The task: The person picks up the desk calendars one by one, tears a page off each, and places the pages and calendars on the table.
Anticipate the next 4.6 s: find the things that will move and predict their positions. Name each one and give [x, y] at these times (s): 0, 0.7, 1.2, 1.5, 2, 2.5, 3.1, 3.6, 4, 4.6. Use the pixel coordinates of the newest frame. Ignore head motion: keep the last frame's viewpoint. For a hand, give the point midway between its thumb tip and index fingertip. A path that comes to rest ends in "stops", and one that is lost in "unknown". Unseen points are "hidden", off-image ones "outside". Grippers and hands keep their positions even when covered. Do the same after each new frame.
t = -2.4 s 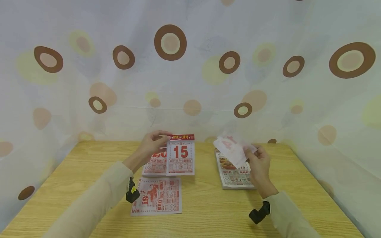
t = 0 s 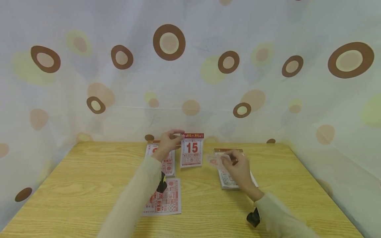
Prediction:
small red calendar showing 15: [192, 150] [191, 154] [193, 156] [193, 155] [193, 157] stops
torn calendar page showing 14: [218, 161] [204, 174] [203, 180] [203, 182] [201, 184] [200, 188] [198, 188] [200, 189] [208, 190] [208, 190]
left hand: [189, 133] [188, 138] [189, 139] [189, 141] [189, 143] [189, 145] [189, 146] [189, 146] [189, 144] [201, 151]
right hand: [226, 156] [214, 171] [210, 180] [208, 183] [206, 188] [201, 193] [200, 192] [201, 188] [208, 179] [228, 163]

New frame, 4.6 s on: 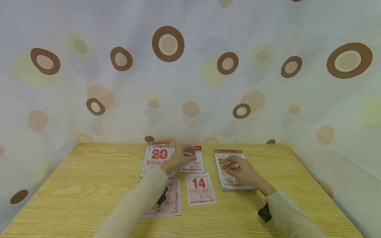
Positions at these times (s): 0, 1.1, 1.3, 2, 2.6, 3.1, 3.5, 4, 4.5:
left hand: [201, 152] [219, 155] [220, 153] [222, 154] [222, 156] [222, 156] [221, 153] [221, 149] [223, 147]
right hand: [227, 164] [245, 151] [246, 150] [243, 151] [242, 152] [242, 151] [244, 150] [245, 146] [247, 144]

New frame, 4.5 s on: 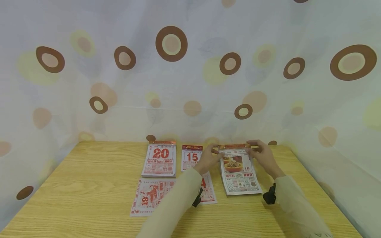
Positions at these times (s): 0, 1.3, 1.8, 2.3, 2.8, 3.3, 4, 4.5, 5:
gold-bound calendar with food picture: [239, 169] [240, 166] [235, 161] [224, 162] [213, 164] [204, 165] [199, 161] [197, 159] [197, 156]
left hand: [224, 147] [227, 141] [224, 137] [214, 137] [203, 139] [197, 139] [193, 136] [191, 134] [190, 132]
right hand: [248, 144] [253, 139] [250, 136] [242, 138] [231, 141] [224, 142] [220, 140] [219, 139] [224, 137]

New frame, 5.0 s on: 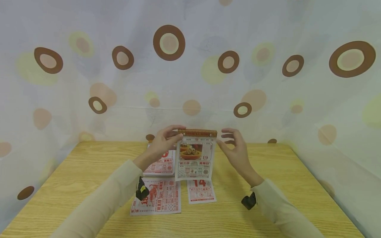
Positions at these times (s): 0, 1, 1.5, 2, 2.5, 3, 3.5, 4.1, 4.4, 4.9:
right hand: [223, 136] [205, 161] [197, 168] [194, 170] [194, 169] [193, 170] [195, 172] [196, 172] [198, 171] [202, 163]

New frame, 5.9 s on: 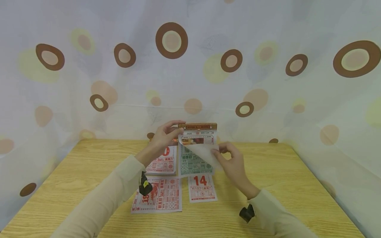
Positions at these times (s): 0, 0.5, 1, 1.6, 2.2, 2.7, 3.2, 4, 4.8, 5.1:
right hand: [217, 150] [224, 145] [225, 145] [226, 146] [226, 146] [226, 146] stops

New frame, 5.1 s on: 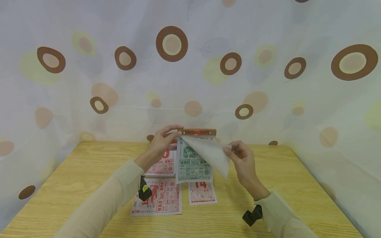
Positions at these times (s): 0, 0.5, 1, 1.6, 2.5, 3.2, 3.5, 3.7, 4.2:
right hand: [229, 148] [231, 147] [232, 147] [232, 147] [232, 145] [235, 145] [237, 145] stops

